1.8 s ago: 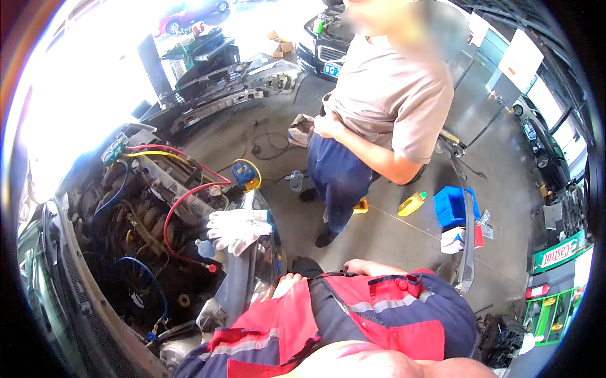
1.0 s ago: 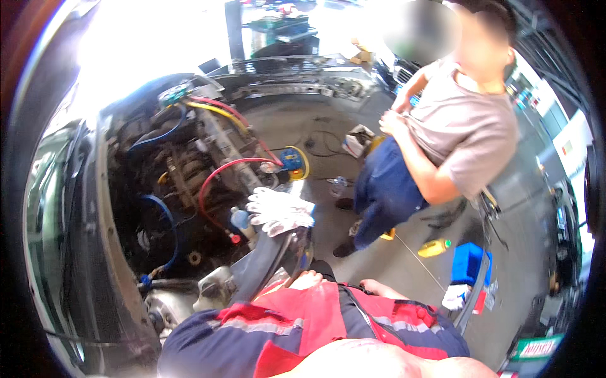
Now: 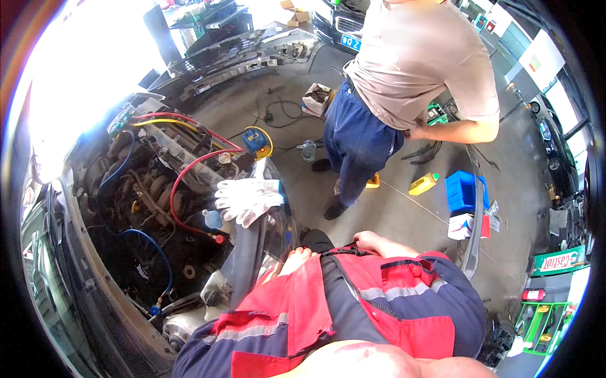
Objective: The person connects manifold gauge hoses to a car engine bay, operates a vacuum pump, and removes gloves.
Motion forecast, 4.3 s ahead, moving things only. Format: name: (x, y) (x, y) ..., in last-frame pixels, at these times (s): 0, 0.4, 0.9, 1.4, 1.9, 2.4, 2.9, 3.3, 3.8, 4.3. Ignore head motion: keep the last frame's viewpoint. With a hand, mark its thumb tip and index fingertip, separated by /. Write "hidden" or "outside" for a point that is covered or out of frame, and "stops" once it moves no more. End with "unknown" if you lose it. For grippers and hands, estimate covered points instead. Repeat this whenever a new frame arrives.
right hand: (358, 243)/(355, 241) (357, 249)/(355, 246) (362, 227)/(361, 225) (362, 254)/(359, 256) (360, 259)/(354, 259) (357, 237)/(356, 234) (358, 245)/(359, 244) (357, 241)/(355, 239) (355, 248)/(353, 245) (354, 248)/(353, 246)

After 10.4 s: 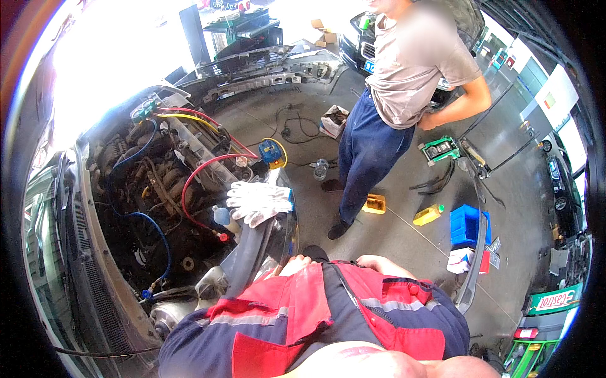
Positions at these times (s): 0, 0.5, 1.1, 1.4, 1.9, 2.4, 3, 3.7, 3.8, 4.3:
right hand: (358, 272)/(354, 272) (354, 271)/(356, 269) (366, 275)/(363, 273) (360, 269)/(355, 267) (364, 269)/(360, 266) (366, 273)/(362, 271) (360, 273)/(354, 273) (356, 273)/(357, 269) (356, 274)/(357, 269) (356, 286)/(353, 286)

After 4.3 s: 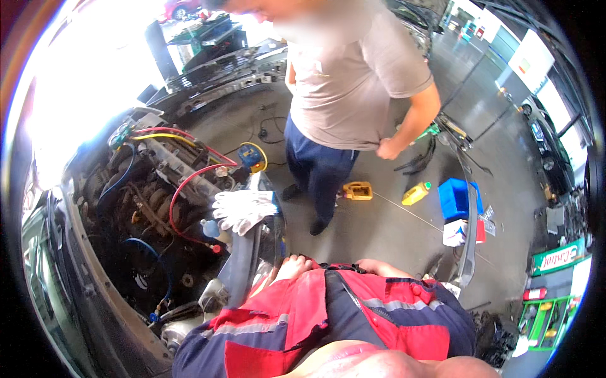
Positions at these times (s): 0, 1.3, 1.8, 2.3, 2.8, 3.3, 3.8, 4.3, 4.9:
left hand: (309, 271)/(306, 266) (318, 286)/(312, 283) (341, 322)/(338, 317) (223, 297)/(217, 290) (232, 283)/(224, 278) (232, 282)/(227, 281) (233, 281)/(228, 280) (227, 277)/(224, 278) (223, 274)/(221, 277)
right hand: (353, 274)/(351, 275) (370, 273)/(365, 273) (376, 299)/(372, 300) (361, 298)/(359, 299) (350, 298)/(349, 296) (352, 293)/(353, 291) (349, 299)/(347, 299) (347, 298)/(347, 298) (353, 281)/(350, 279)

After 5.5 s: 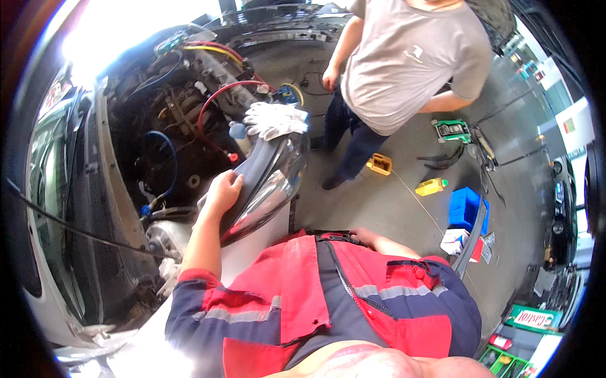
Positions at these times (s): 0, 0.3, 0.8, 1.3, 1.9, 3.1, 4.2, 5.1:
left hand: (241, 177)/(236, 179) (243, 178)/(238, 182) (242, 178)/(237, 180) (244, 176)/(239, 179) (247, 181)/(240, 180) (242, 179)/(241, 178) (244, 181)/(245, 179) (247, 183)/(249, 181)

